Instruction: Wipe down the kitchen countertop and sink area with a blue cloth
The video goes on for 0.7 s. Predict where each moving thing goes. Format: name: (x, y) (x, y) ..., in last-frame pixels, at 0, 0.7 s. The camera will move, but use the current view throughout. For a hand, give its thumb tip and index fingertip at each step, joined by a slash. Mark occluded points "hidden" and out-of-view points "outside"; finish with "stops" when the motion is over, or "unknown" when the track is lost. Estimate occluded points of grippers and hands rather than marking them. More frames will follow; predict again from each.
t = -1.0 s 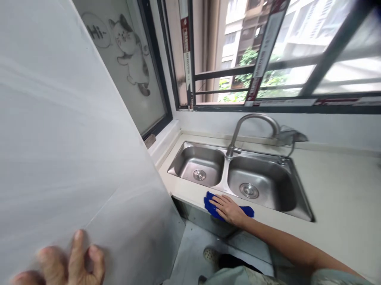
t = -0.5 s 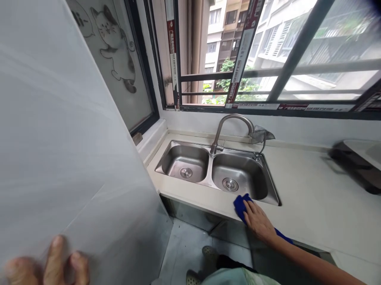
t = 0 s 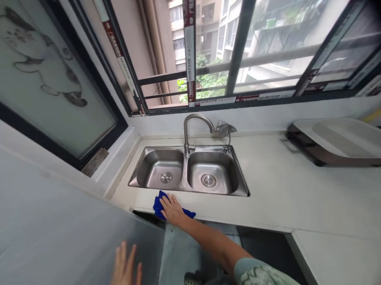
blue cloth: (166, 207) (263, 199)
left hand: (135, 266)/(133, 246) (173, 200)/(173, 199)
right hand: (160, 211)/(160, 199) (265, 186)/(263, 182)

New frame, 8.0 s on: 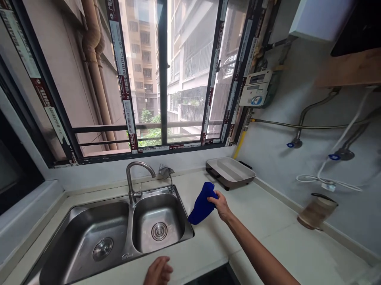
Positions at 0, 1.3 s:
blue cloth: (202, 204) (201, 224)
left hand: (170, 253)/(173, 258) (194, 210)/(197, 212)
right hand: (207, 197)/(213, 197) (213, 223)/(207, 226)

